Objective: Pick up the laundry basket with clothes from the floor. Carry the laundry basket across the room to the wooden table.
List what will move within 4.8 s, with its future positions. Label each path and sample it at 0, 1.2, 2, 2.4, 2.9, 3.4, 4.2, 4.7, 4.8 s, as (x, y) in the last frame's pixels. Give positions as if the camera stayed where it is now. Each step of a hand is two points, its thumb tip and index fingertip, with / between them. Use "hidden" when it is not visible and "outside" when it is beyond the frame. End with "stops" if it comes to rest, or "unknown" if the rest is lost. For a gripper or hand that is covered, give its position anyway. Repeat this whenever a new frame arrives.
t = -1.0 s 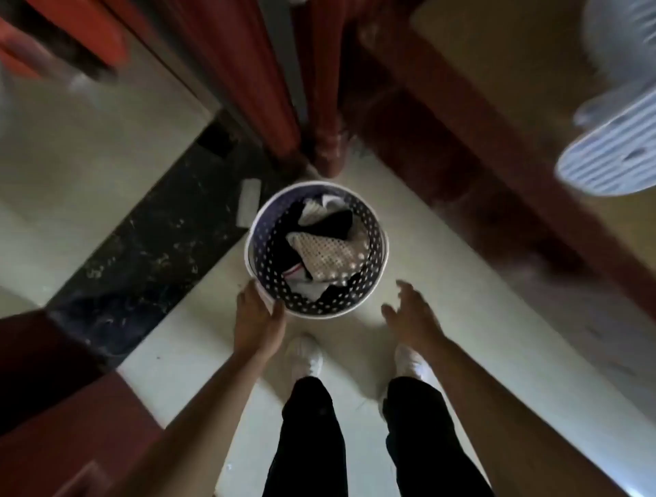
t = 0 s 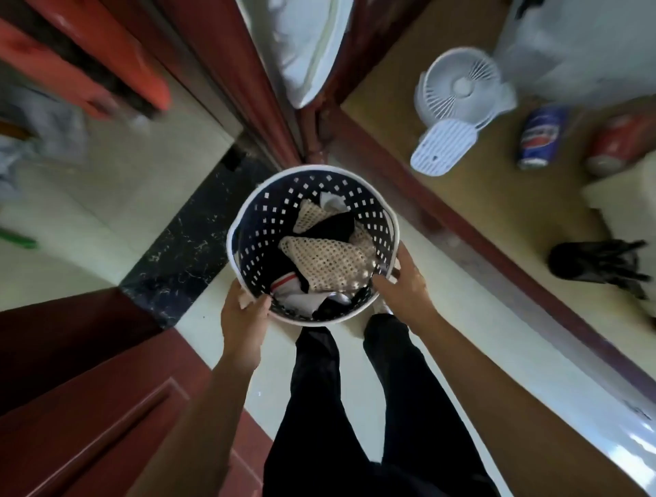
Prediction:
round perforated laundry basket with clothes: (314, 246) outside outside outside outside outside hidden hidden hidden
left hand: (270, 297)/(257, 274) outside outside outside outside outside outside outside unknown
right hand: (369, 276)/(382, 238) outside outside outside outside outside unknown

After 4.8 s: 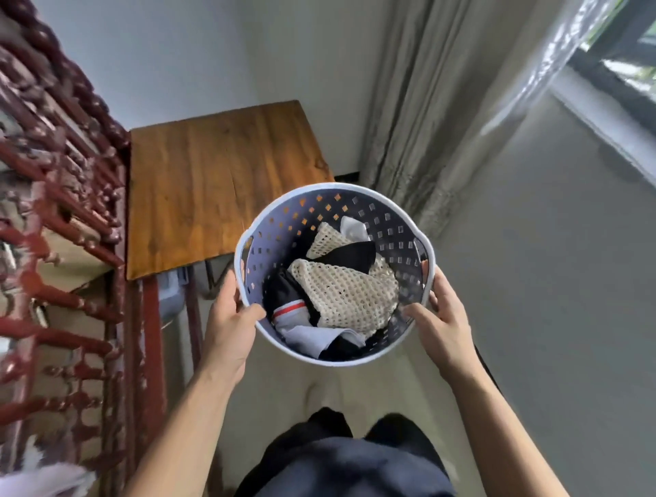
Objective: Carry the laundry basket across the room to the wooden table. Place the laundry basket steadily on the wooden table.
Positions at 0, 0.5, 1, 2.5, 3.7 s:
round perforated laundry basket with clothes: (334, 274) (274, 161) (177, 108) (155, 102) (134, 86)
left hand: (263, 313)/(264, 264) (226, 197)/(218, 157) (140, 152)/(119, 117) (162, 136)/(155, 156) (136, 122)/(131, 129)
right hand: (409, 314)/(406, 261) (333, 177)/(325, 147) (227, 106)/(221, 87) (190, 115)/(195, 115) (167, 103)/(178, 103)

